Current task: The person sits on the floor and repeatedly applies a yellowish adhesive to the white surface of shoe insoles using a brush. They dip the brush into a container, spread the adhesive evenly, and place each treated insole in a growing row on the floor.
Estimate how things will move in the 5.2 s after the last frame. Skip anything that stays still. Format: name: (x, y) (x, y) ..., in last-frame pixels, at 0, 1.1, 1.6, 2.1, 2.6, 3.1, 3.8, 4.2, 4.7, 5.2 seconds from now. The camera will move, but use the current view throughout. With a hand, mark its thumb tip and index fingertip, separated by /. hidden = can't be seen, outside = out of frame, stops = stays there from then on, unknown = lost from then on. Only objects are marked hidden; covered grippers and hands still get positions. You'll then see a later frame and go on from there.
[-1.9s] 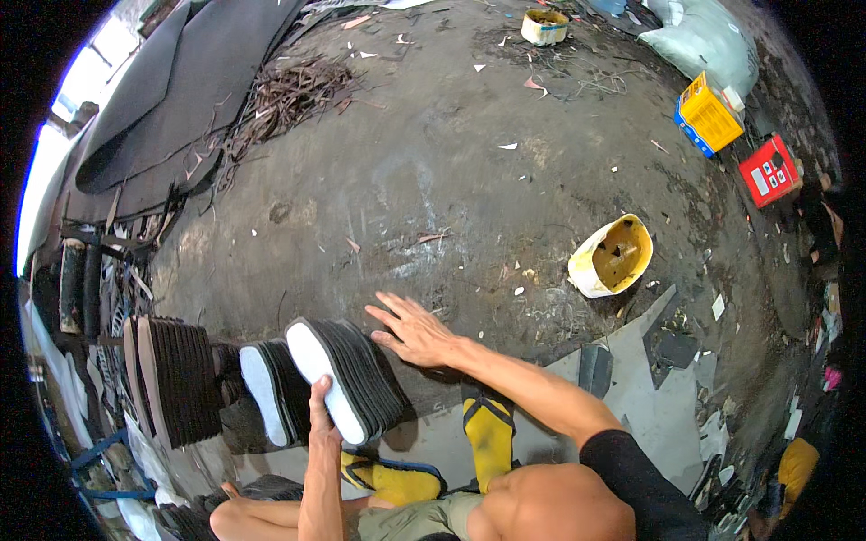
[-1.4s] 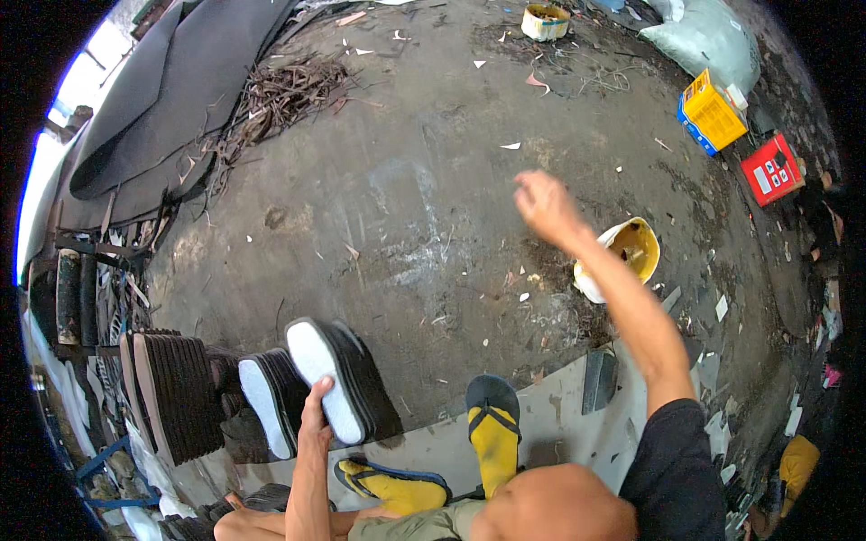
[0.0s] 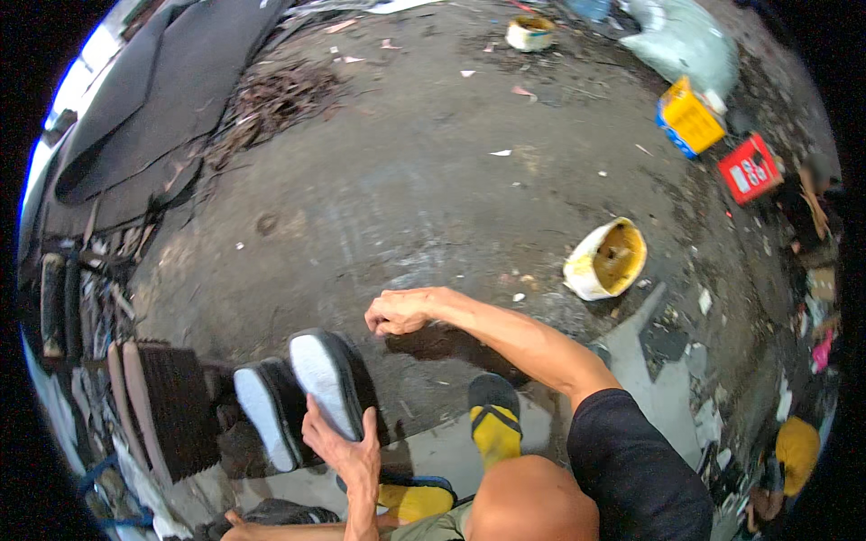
white insole with black edge: (326, 384) (414, 327) (419, 304) (401, 277) (372, 295) (393, 314) stops
long knife with red handle: hidden (664, 445) (664, 445) (630, 440) (688, 374) (699, 399) (682, 389) (739, 406) (725, 379) (589, 331)
dark rubber strip used as glue spreader: (668, 344) (668, 344) (668, 344) (668, 344) (668, 344) (654, 355) (633, 362) (714, 386) (680, 336) (509, 361)
stained square rubber sheet: (661, 344) (661, 344) (661, 344) (661, 344) (661, 344) (649, 339) (631, 379) (637, 369) (649, 361) (658, 354)
dark grey wedge-shaped slab: (601, 356) (590, 390) (572, 421) (583, 407) stops
left hand: (368, 418)/(308, 399) (419, 374)/(399, 339) (401, 349)/(388, 314) (399, 315)/(369, 276) (389, 322)/(345, 311) (622, 400)/(600, 380) (632, 396)/(629, 401) (617, 411)/(610, 412) (631, 369)/(606, 350) (528, 364)/(513, 356)
right hand: (371, 321)/(371, 316) (583, 397)/(582, 381) (578, 424)/(577, 408) (624, 474)/(640, 451) (664, 370)/(658, 381) (672, 381)/(660, 392) (649, 400)/(659, 394) (722, 395)/(714, 410) (674, 367)/(667, 373) (536, 349)/(540, 331)

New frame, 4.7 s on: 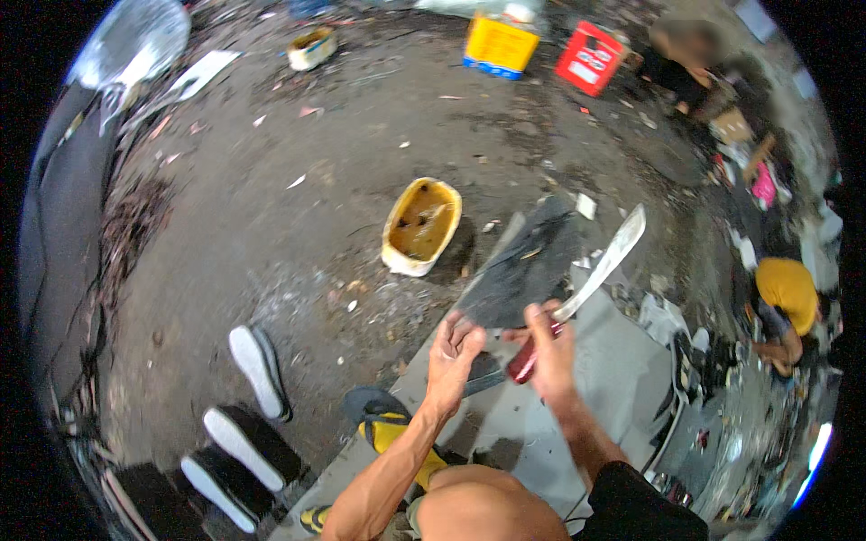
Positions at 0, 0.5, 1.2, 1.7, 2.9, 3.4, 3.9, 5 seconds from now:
white insole with black edge: (256, 371) (256, 371) (256, 371) (256, 371) (256, 371) (256, 371) (256, 371) (299, 342)
long knife with red handle: (575, 300) (261, 347) (496, 63) (254, 371) (310, 344) (460, 352) (517, 388) (517, 388)
dark rubber strip used as glue spreader: (521, 268) (335, 374) (275, 368) (242, 340) (316, 329) (329, 387) (415, 356) (464, 260)
stained square rubber sheet: (504, 304) (523, 286) stops
dark rubber offcut: hidden hidden hidden hidden (371, 272) (432, 301) stops
left hand: (479, 328)/(459, 316) (350, 372)/(338, 369) (247, 389)/(249, 390) (208, 362)/(216, 365) (288, 337)/(300, 341) (296, 387)/(302, 377) (401, 367)/(396, 363) (334, 367)/(293, 354)
right hand: (534, 303)/(535, 310) (346, 356)/(344, 338) (450, 31)/(458, 19) (350, 392)/(347, 370) (381, 375)/(389, 369) (493, 372)/(495, 353) (419, 353)/(417, 339) (469, 248)/(472, 252)

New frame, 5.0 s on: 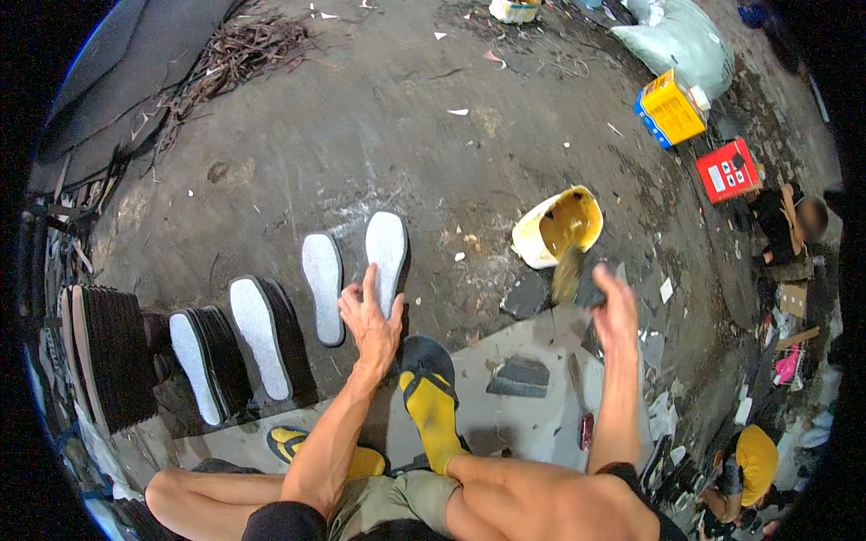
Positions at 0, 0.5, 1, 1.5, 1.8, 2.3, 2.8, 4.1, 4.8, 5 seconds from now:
white insole with black edge: (386, 260) (381, 260) (370, 259) (382, 249) (388, 240) (390, 247) (399, 223) (393, 98) stops
white insole with black edge: (323, 287) (323, 287) (323, 287) (323, 287) (323, 287) (323, 287) (323, 287) (345, 276) (397, 280) (398, 275)
dark rubber strip used as glue spreader: (579, 277) (433, 207) (383, 222) (420, 227) (411, 220) (388, 206) (396, 247) (469, 229) (404, 241) (415, 279)
left hand: (401, 301)/(370, 267) (392, 324)/(383, 293) (395, 327)/(386, 292) (401, 317)/(390, 282) (387, 314)/(385, 274) (399, 307)/(380, 274) (378, 300)/(373, 273) (369, 315)/(348, 286) (398, 341)/(392, 299) (401, 337)/(394, 298)
right hand: (594, 271)/(590, 275) (436, 200)/(444, 207) (391, 216)/(373, 207) (426, 227)/(419, 210) (420, 226)/(410, 212) (387, 205)/(383, 200) (407, 243)/(396, 235) (485, 214)/(477, 214) (408, 241)/(390, 231) (430, 276)/(419, 260)

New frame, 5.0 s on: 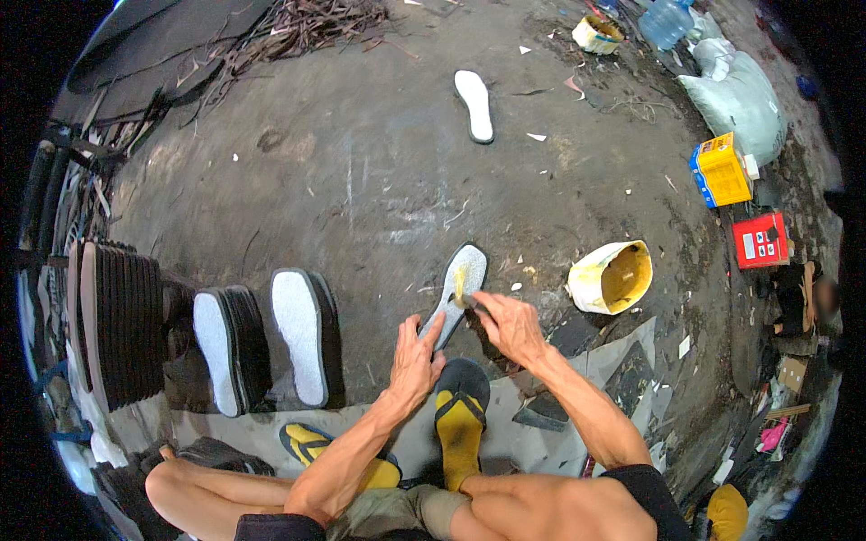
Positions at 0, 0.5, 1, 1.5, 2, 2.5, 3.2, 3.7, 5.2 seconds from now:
white insole with black edge: (456, 295) (476, 260) (469, 267) (473, 266) (473, 261) (416, 194) (387, 274) (394, 185) (443, 102)
dark rubber strip used as glue spreader: (470, 300) (460, 316) (461, 247) (432, 316) (621, 292) (586, 154) (488, 89) (523, 127) (647, 303)
left hand: (441, 354)/(442, 314) (428, 315)/(444, 280) (450, 321)/(446, 280) (396, 313)/(386, 286) (460, 317)/(438, 265) (434, 249)/(386, 222) (424, 353)/(358, 335) (416, 247)/(361, 227) (427, 324)/(432, 344)
right hand: (485, 300)/(477, 282) (473, 323)/(465, 306) (469, 243)/(457, 233) (445, 319)/(443, 303) (620, 305)/(628, 283) (590, 148)/(596, 151) (490, 88)/(488, 79) (524, 125)/(526, 116) (660, 320)/(650, 317)

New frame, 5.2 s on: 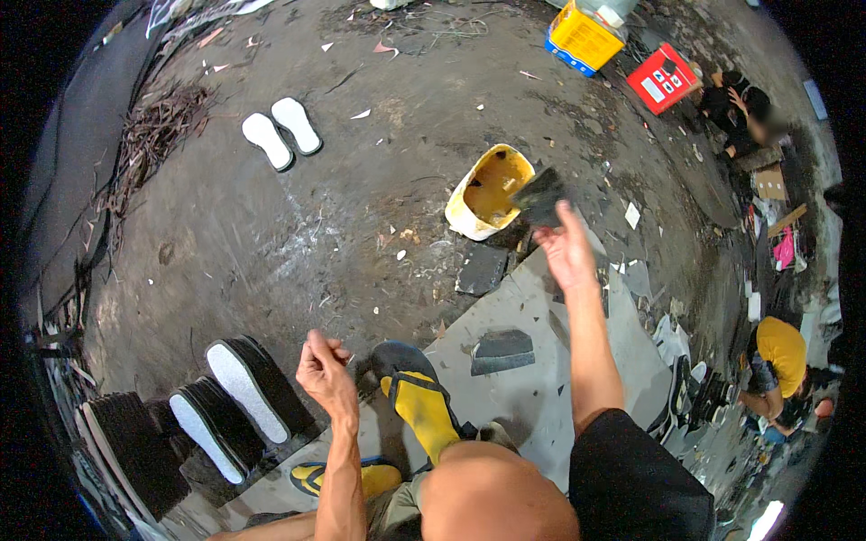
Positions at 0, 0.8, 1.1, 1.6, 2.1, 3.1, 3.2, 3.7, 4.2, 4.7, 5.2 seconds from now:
dark rubber strip used as glue spreader: (540, 197) (503, 235) stops
left hand: (317, 332)/(336, 346) (304, 362)/(313, 363) (317, 343)/(328, 346) (322, 331)/(337, 334) (262, 468)/(246, 456) (418, 534)/(422, 533) (428, 530)/(435, 524) (336, 523)/(338, 516) unknown
right hand: (561, 206)/(552, 209) (601, 422)/(600, 416) (635, 499)/(636, 502) (498, 516)/(500, 516) (517, 387)/(520, 380) (355, 399)/(361, 384) (356, 398)/(362, 384) (371, 377)/(375, 364) (382, 381)/(380, 368) (515, 266)/(504, 272) (496, 259)/(508, 254)

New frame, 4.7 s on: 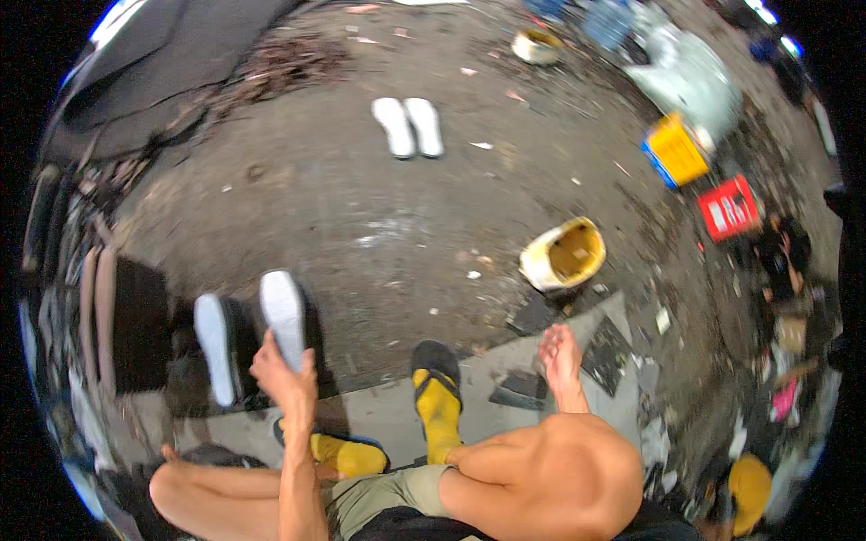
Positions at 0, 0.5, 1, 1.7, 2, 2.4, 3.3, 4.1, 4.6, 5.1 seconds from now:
white insole with black edge: (283, 319) (272, 329) (270, 319) (259, 313) (256, 312) (259, 314) (372, 286) (394, 294) (396, 303) (396, 273)
dark rubber strip used as glue spreader: (564, 297) (564, 297) (564, 297) (564, 297) (556, 302) (558, 298) (585, 250) (446, 229) (373, 275) (400, 231)
left hand: (307, 356)/(268, 332) (285, 366)/(253, 342) (286, 360)/(249, 336) (281, 348)/(243, 336) (278, 348)/(240, 334) (284, 349)/(243, 333) (386, 324)/(366, 290) (400, 352)/(390, 318) (404, 353)/(392, 320) (404, 331)/(391, 298)
right hand: (565, 326)/(554, 328) (550, 315)/(559, 315) (567, 297)/(567, 285) (565, 295)/(569, 291) (565, 294)/(566, 287) (566, 293)/(562, 288) (589, 241)/(599, 242) (455, 226)/(459, 236) (390, 268)/(371, 266) (415, 234)/(404, 223)

